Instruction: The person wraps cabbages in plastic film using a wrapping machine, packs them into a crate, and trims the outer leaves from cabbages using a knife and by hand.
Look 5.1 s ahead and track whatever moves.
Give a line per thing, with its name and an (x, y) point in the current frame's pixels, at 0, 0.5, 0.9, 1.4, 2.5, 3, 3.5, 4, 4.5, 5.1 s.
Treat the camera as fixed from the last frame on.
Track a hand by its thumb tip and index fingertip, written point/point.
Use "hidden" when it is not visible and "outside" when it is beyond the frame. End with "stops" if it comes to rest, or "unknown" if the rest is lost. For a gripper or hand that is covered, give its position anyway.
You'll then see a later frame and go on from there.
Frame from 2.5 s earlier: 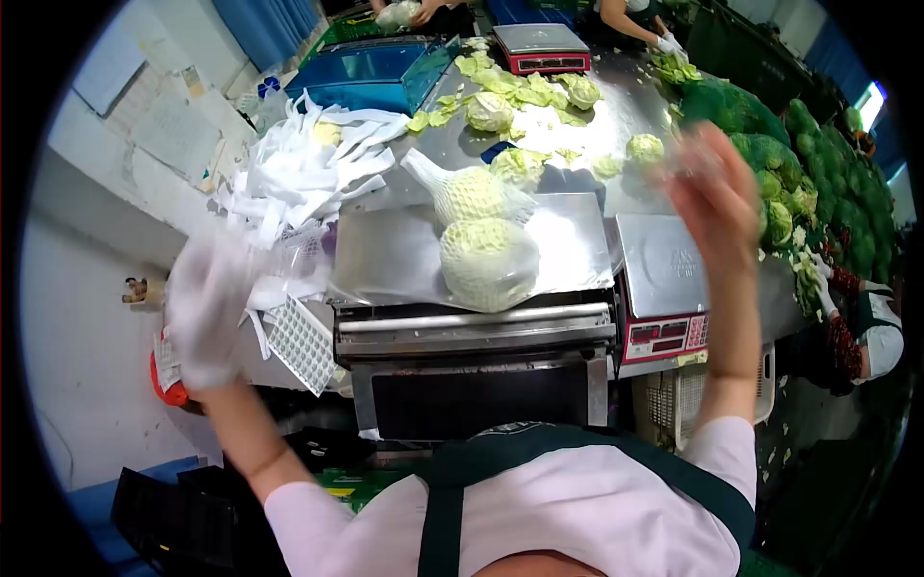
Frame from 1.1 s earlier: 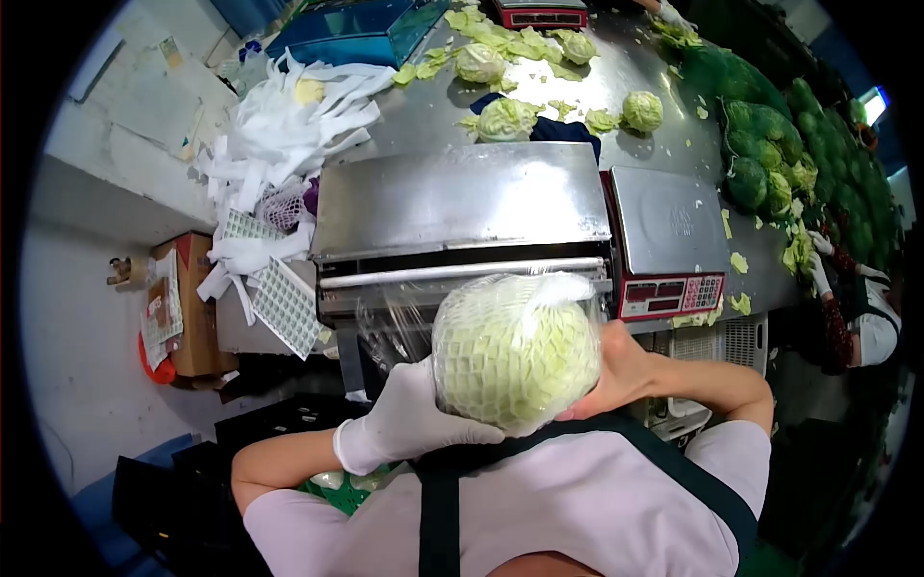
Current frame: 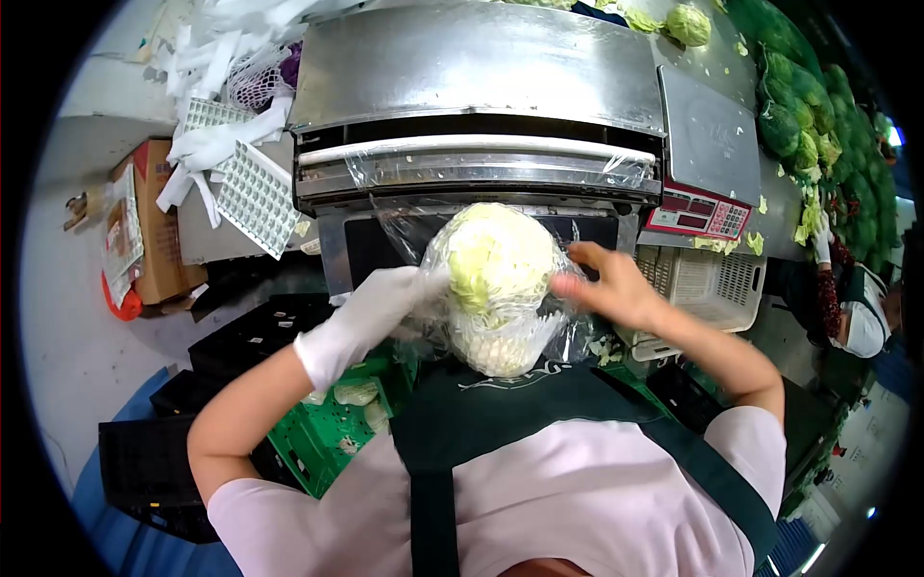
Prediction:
pair of cabbages in white foam net: (498, 286) (514, 285) (521, 284) (514, 265) (544, 394) (571, 322) (515, 47) (502, 32) (524, 34) (524, 34)
clear plastic film: (491, 281) (513, 294) (516, 292) (515, 270) (540, 390) (566, 317) (517, 47) (502, 31) (517, 146) (548, 210)
left hand: (442, 265)/(452, 288) (414, 318)/(431, 341) (415, 321)/(438, 343) (473, 247)/(470, 250) (498, 363)/(502, 339) (555, 375)/(551, 291) (468, 45)/(473, 26) (463, 29)/outside (394, 155)/(426, 143) (367, 262)/(370, 264)
right hand: (551, 285)/(575, 252) (614, 268)/(613, 265) (606, 230)/(595, 244) (562, 224)/(576, 225) (534, 362)/(510, 338) (589, 318)/(554, 274) (582, 111)/(550, 53) (542, 11)/outside (631, 129)/(606, 104) (701, 257)/(692, 252)

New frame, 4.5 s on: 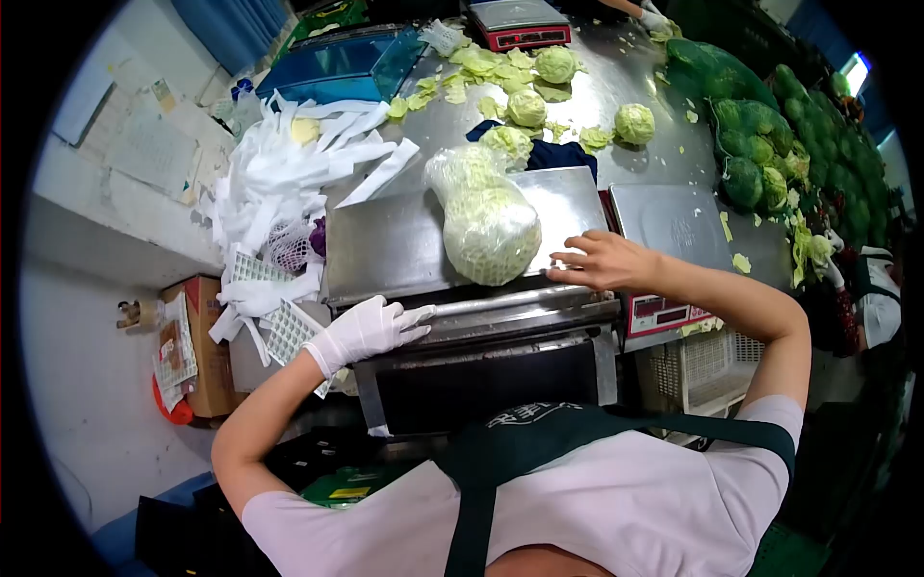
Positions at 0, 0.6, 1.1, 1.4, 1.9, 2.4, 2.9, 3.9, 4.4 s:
pair of cabbages in white foam net: (484, 216) (484, 216) (484, 216) (476, 225) (501, 286) (541, 470) (523, 445) (536, 430) (546, 409)
clear plastic film: (491, 306) (503, 360) (463, 212) (476, 229) (503, 301) (510, 409) (528, 452) (531, 432) (547, 411)
left hand: (402, 325)/(424, 315) (388, 405)/(390, 406) (391, 159)/(388, 153) (461, 289)/(433, 206) (496, 355)/(467, 288) (528, 526)/(504, 476) (476, 396)/(509, 405) (430, 448)/(432, 450) (519, 410)/(526, 398)
right hand: (576, 269)/(549, 257) (644, 358)/(634, 358) (538, 134)/(529, 120) (532, 296)/(516, 199) (551, 351)/(545, 259) (587, 506)/(572, 444) (532, 386)/(522, 415) (596, 362)/(613, 382) (560, 393)/(564, 383)

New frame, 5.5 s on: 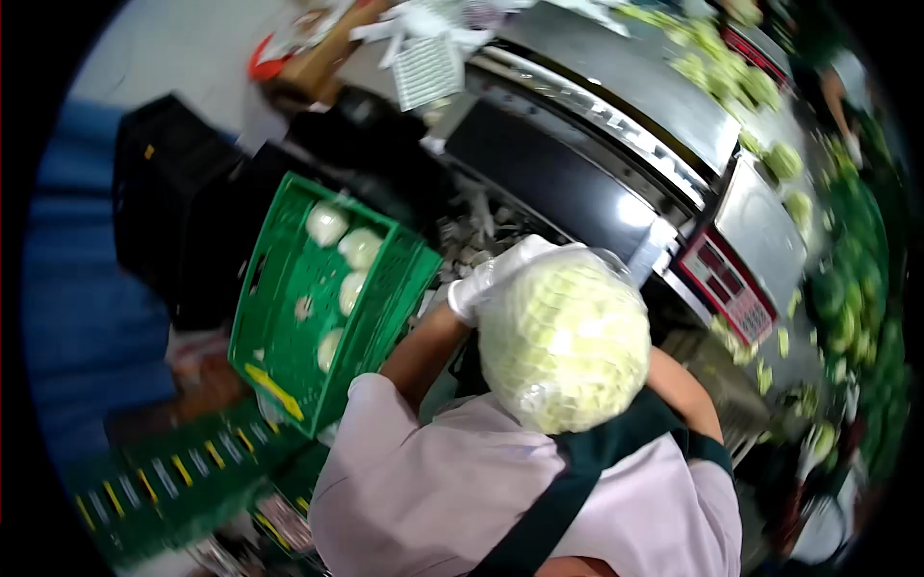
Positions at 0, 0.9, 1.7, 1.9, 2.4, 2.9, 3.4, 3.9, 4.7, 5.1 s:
pair of cabbages in white foam net: (563, 340) (373, 232) (317, 265) (307, 255) (325, 247) (325, 247) hidden hidden hidden hidden
larger pale green cabbage: (781, 162) (781, 162) (781, 162) (781, 162) (781, 162) (781, 162) (786, 161) (785, 206) (782, 220) (782, 220)
white foam net sleeve: (597, 24) (597, 24) (597, 24) (597, 24) (597, 24) (597, 24) (597, 24) (597, 23) (554, 41) (578, 48)
clear plastic film: (563, 340) (358, 231) (322, 267) (311, 261) hidden hidden hidden hidden hidden hidden
left hand: (575, 253)/(599, 257) (323, 260)/(356, 233) (313, 268)/(316, 268) (294, 252)/(288, 253) (355, 98)/(347, 91) (485, 94)/(473, 83) (509, 93)/(496, 83) (622, 21)/(616, 15) (568, 44)/(572, 45) (603, 43)/(606, 42)
right hand: (563, 283)/(554, 276) (377, 253)/(394, 219) (511, 346)/(513, 319) outside/(499, 574) outside (823, 187)/(831, 178) (783, 147)/(800, 160) (787, 220)/(803, 183) (801, 281)/(815, 279) (792, 302)/(801, 300)

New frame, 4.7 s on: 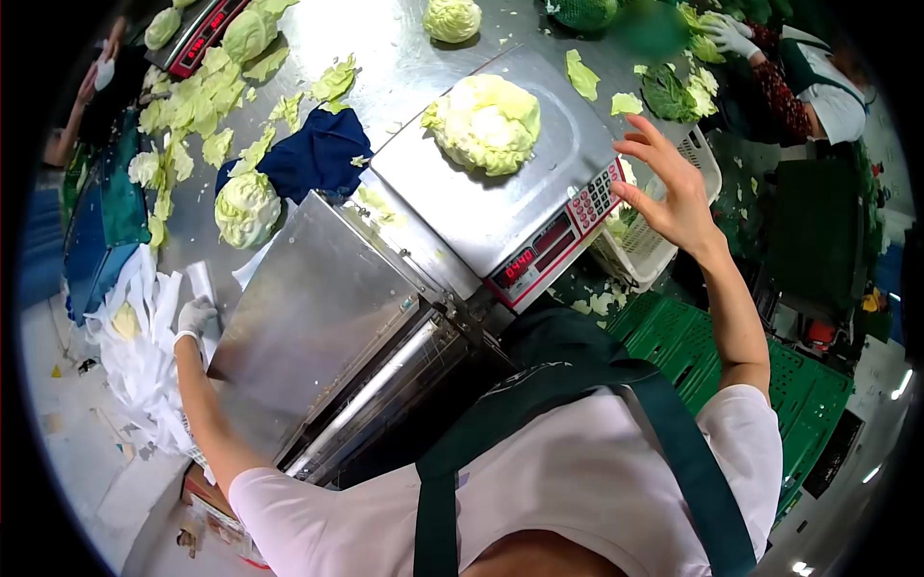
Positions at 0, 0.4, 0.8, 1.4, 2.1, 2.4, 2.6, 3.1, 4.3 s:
smaller pale green cabbage: (452, 17) (452, 17) (452, 17) (452, 17) (525, 11) (572, 73) (590, 76) (602, 83) (602, 83)
white foam net sleeve: (204, 296) (212, 293) (308, 271) (651, 229) (666, 258) (707, 270) (718, 279) (710, 274) (505, 114)
left hand: (211, 309)/(210, 299) (207, 298)/(205, 293) (232, 197)/(209, 149) (443, 32)/(387, 20) (532, 22)/outside (579, 104)/(564, 39) (591, 110)/(581, 36) (659, 230)/(654, 211) (397, 163)/(421, 161)
right hand: (616, 185)/(622, 144) (632, 206)/(635, 178) (573, 181)/(571, 106) (621, 111)/(599, 98) (656, 154)/(645, 148) (675, 153)/(665, 145) (685, 159)/(675, 154) (666, 157)/(654, 157) (589, 34)/(590, 34)

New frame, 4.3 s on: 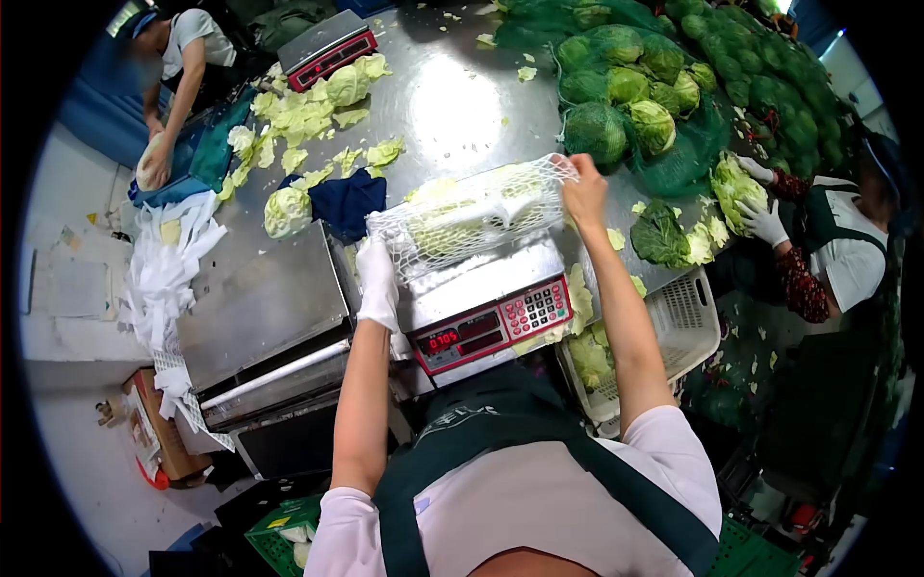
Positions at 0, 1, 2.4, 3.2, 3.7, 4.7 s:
larger pale green cabbage: (445, 222) (451, 247) (225, 333) (214, 345) (214, 345) (203, 370)
smaller pale green cabbage: (523, 198) (510, 224) (193, 297) (193, 299) (193, 299) (182, 363)
white foam net sleeve: (469, 216) (479, 240) (210, 319) (207, 325) (207, 325) (188, 372)
clear plastic film: hidden hidden hidden (257, 392) (143, 353) (197, 370)
left hand: (376, 224)/(395, 231) (418, 255)/(418, 257) (228, 357)/(202, 331) (216, 405)/(221, 407) (89, 350)/(89, 321) (185, 391)/(175, 340)
right hand: (557, 161)/(565, 161) (540, 225)/(519, 219) (202, 285)/(205, 256) (320, 381)/(313, 376) (118, 246)/(136, 225) (210, 369)/(208, 308)

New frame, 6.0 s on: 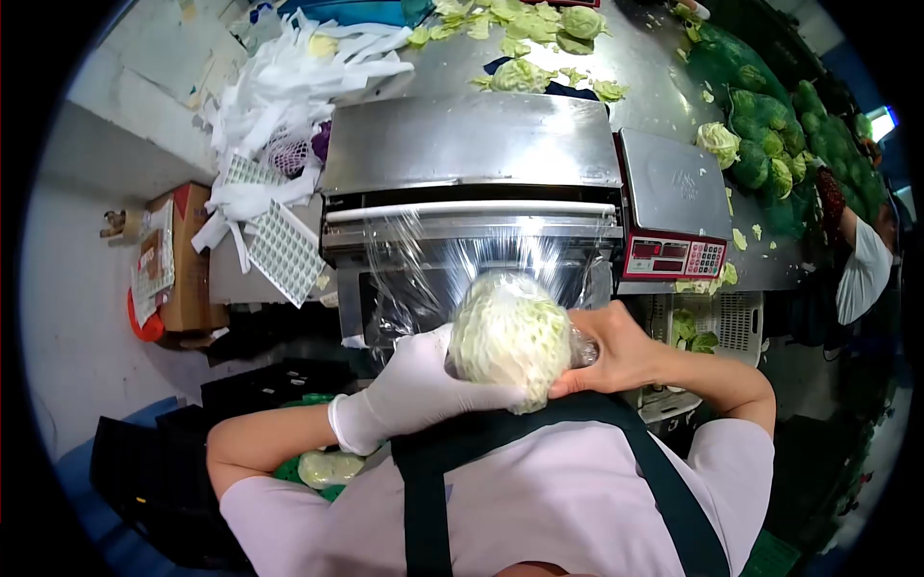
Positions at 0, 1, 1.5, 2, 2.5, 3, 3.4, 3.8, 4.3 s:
larger pale green cabbage: (508, 346) (508, 346) (558, 450) (571, 451) (506, 465) (503, 472) (514, 455) (492, 488) (403, 536)
smaller pale green cabbage: (511, 317) (476, 289) (541, 416) (518, 485) (443, 499) (437, 496) (448, 481) (435, 500) (354, 552)
white foam net sleeve: (510, 339) (491, 320) (548, 431) (541, 472) (468, 486) (463, 487) (472, 471) (459, 495) (377, 544)
clear plastic film: (484, 281) (483, 319) (542, 424) (537, 466) (467, 479) (463, 475) (471, 468) (460, 488) (378, 540)
left hand: (511, 381)/(491, 338) (423, 301)/(421, 303) (513, 402)/(533, 376) (505, 489)/(507, 453) (438, 490)/(431, 460) (420, 473)/(426, 445) (431, 476)/(430, 446) (434, 511)/(433, 477) (374, 554)/(375, 535)
right hand: (550, 381)/(555, 333) (534, 281)/(553, 294) (573, 396)/(571, 391) (481, 411)/(490, 403) (441, 450)/(441, 423) (470, 422)/(475, 411) (461, 446)/(458, 446) (482, 456)/(458, 435) (427, 536)/(393, 512)

